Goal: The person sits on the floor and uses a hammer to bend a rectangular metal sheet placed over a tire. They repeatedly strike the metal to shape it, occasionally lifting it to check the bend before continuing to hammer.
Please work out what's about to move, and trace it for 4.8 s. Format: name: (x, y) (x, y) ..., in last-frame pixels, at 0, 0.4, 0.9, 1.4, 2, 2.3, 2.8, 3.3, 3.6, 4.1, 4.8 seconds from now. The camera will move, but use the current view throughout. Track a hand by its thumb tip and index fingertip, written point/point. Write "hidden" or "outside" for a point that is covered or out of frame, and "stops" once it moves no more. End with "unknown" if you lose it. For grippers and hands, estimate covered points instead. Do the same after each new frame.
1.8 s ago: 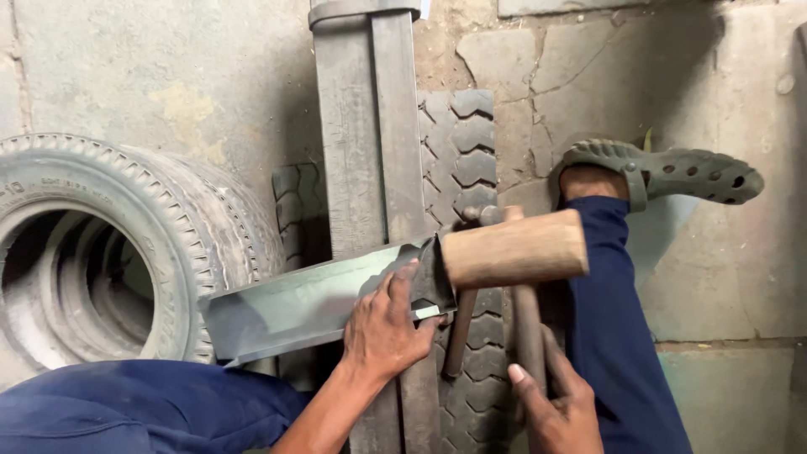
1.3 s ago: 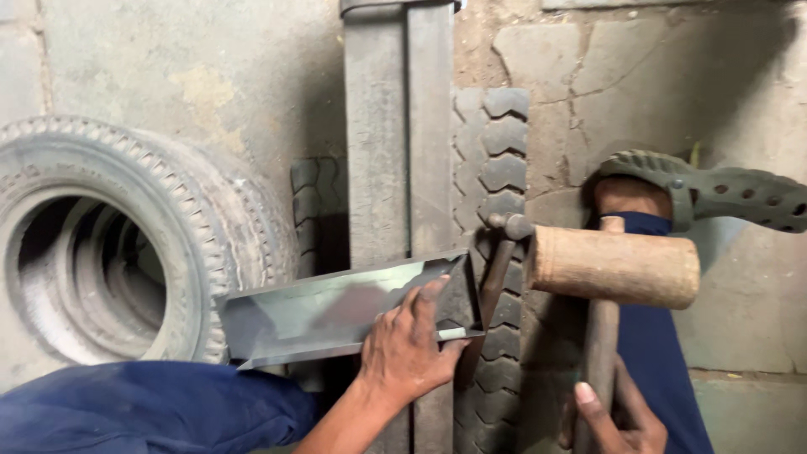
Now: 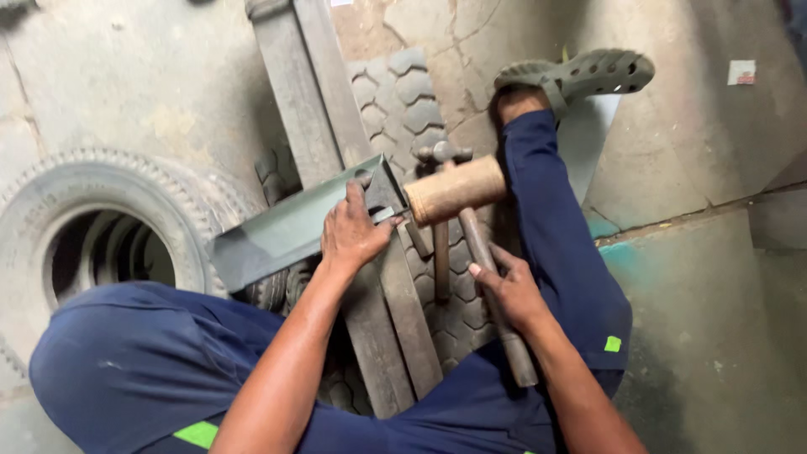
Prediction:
folded rectangular metal sheet tray: (309, 227) (309, 223) (307, 220) (242, 259) (267, 249) (260, 246) (237, 223) (257, 221) (262, 232) (257, 230) (261, 221)
wooden mallet: (454, 190) (459, 162) (431, 151) (417, 111) (394, 128) stops
ball-peen hammer: (443, 153) (443, 153) (443, 153) (443, 153) (443, 153) (447, 153) (436, 53) (254, 209) (198, 105) (364, 196) (447, 198)
dark flat metal chisel block: (382, 193) (379, 191) (378, 188) (329, 226) (340, 218) (329, 212) (321, 194) (341, 199) (340, 202) (334, 199) (320, 183)
left hand: (400, 218)/(362, 179) (399, 218)/(364, 177) (402, 216)/(368, 175) (346, 251)/(316, 218) (348, 236)/(330, 207) (340, 215)/(324, 206) (333, 198)/(329, 207) (349, 200)/(346, 208) (352, 203)/(346, 210) (342, 196)/(342, 204) (325, 188)/(309, 178)
right hand: (477, 261)/(491, 236) (474, 242)/(489, 215) (451, 217)/(456, 209) (421, 165)/(430, 156) (437, 204)/(463, 196) (455, 183)/(457, 195) (447, 175)/(457, 160) (369, 242)/(380, 222) (366, 211)/(383, 170) (442, 257)/(453, 246) (471, 240)/(470, 245)

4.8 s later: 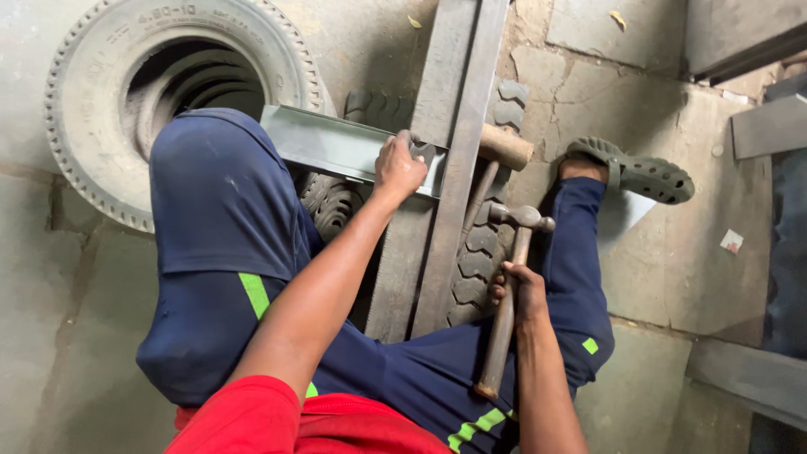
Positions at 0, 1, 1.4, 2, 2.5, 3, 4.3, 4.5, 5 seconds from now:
ball-peen hammer: (522, 218) (503, 137) (421, 137) (452, 104) (402, 129) (421, 125) (525, 213) (523, 199) (412, 132)
dark flat metal chisel block: (420, 151) (426, 169) (430, 181) (430, 180) (430, 166) (430, 175) (426, 174) (429, 173) (432, 178)
left hand: (422, 157)/(414, 141) (438, 176)/(423, 180) (442, 180)/(429, 183) (440, 182)/(427, 186) (440, 170)/(427, 173) (441, 178)/(429, 183) (439, 183)/(425, 190) stops
right hand: (509, 264)/(505, 269) (510, 239)/(527, 222) (484, 218)/(495, 196) (502, 200)/(519, 183) (472, 214)/(493, 197) (484, 218)/(495, 205) (510, 264)/(508, 266) (504, 260)/(509, 260) (470, 213)/(491, 197)

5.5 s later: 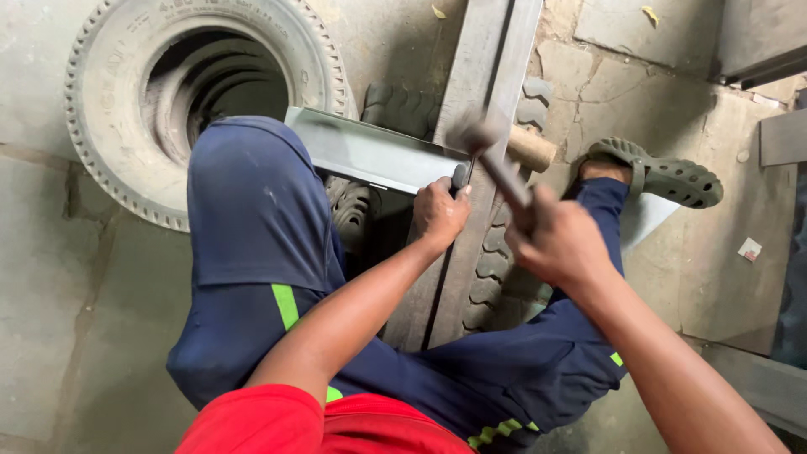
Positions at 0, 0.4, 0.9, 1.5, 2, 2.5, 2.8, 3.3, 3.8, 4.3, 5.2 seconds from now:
folded rectangular metal sheet tray: (376, 154) (376, 158) (374, 155) (385, 172) (387, 167) (386, 167) (388, 165) (385, 172) (382, 170) (381, 169) (368, 181)
ball-peen hammer: (474, 134) (555, 14) (555, 133) (535, 241) (526, 242) stops
dark flat metal chisel block: (459, 179) (461, 174) (455, 168) (450, 175) (450, 172) (449, 165) (445, 162) (437, 163) (426, 158) (430, 159) (427, 170)
small flat metal bar: hidden hidden hidden hidden hidden hidden (525, 200) (477, 190) (466, 189) (463, 189) hidden
left hand: (469, 189)/(454, 194) (470, 183)/(457, 190) (465, 178)/(450, 181) (452, 177)/(439, 179) (451, 174)/(440, 172) (449, 165)/(438, 168) (443, 159)/(437, 166) (432, 160)/(431, 168) (420, 155)/(419, 165) (425, 157)/(422, 165) (432, 168)/(426, 175)
right hand: (514, 221)/(540, 210) (571, 189)/(610, 185) (544, 239)/(550, 239) (491, 263)/(503, 242) (458, 250)/(460, 240) (492, 234)/(503, 226) (526, 210)/(535, 202) (492, 205)/(474, 193) (482, 212)/(467, 209) (477, 219)/(470, 214) (486, 266)/(499, 270)

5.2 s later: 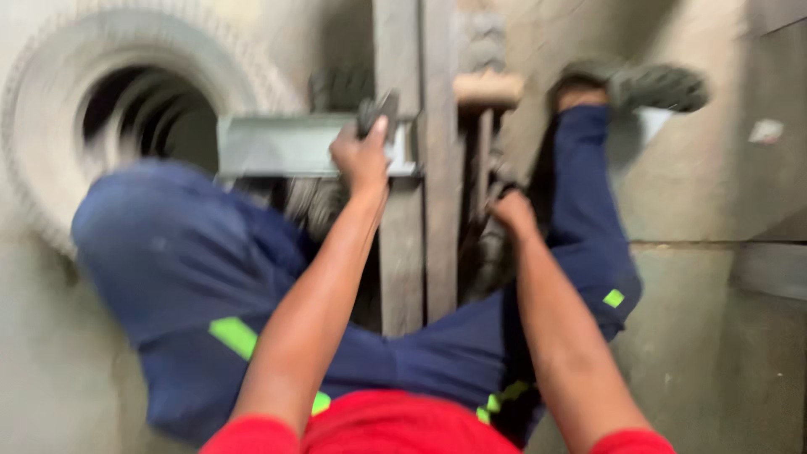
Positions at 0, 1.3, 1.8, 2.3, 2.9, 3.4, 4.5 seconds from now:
folded rectangular metal sheet tray: (318, 146) (317, 132) (308, 131) (308, 128) (293, 117) (293, 115) (300, 136)
wooden mallet: (488, 90) (495, 48) (477, 77) stops
ball-peen hammer: (502, 183) (502, 183) (498, 164) (554, 97) (320, 106) (331, 109) (478, 159)
dark flat metal chisel block: (378, 116) (402, 126) (399, 128) (400, 121) (399, 113) (398, 113) (420, 129)
left hand: (383, 113)/(380, 123) (413, 129)/(402, 145) (418, 140)/(398, 137) (416, 132)/(402, 141) (418, 126)/(405, 131) (419, 121)/(408, 130) (445, 150)/(425, 127)
right hand: (486, 200)/(501, 201) (469, 172)/(485, 174) (464, 199)/(496, 205) (532, 151)/(531, 153) (418, 135)/(439, 115) (429, 146)/(450, 120) (487, 157)/(491, 161)

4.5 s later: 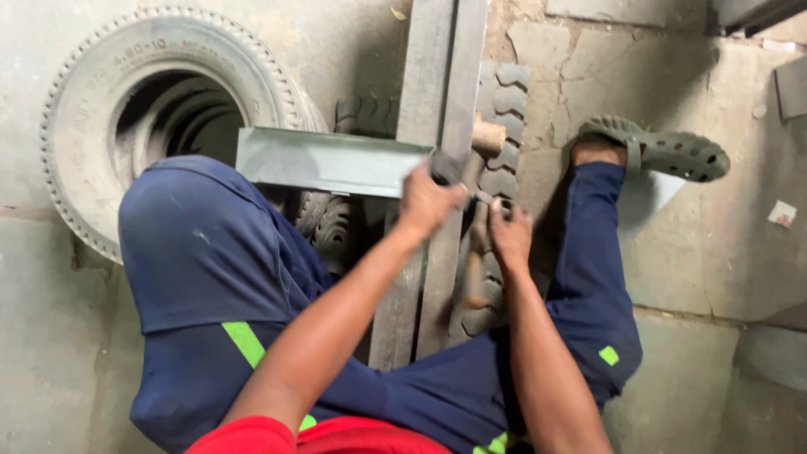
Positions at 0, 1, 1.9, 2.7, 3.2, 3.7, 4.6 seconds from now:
folded rectangular metal sheet tray: (338, 161) (427, 161) (404, 192) (257, 259) (274, 269) (551, 160) (533, 250)
ball-peen hammer: (492, 202) (502, 202) hidden (537, 226) (537, 226) (537, 226) hidden
light gray metal sheet panel: (653, 198) (653, 198) (653, 198) (653, 198) (643, 224) (770, 190) (510, 178)
left hand: (464, 188)/(448, 167) (528, 97)/(519, 66) (611, 131)/(557, 108) (384, 243)/(349, 172) (343, 224)/(308, 189) (632, 143)/(578, 109) (526, 268)/(514, 204)
right hand: (499, 203)/(502, 208) (494, 201)/(494, 205) (501, 189)/(494, 194) (698, 213)/(696, 209) (610, 245)/(654, 253) (654, 310)/(731, 256) (555, 408)/(565, 379)

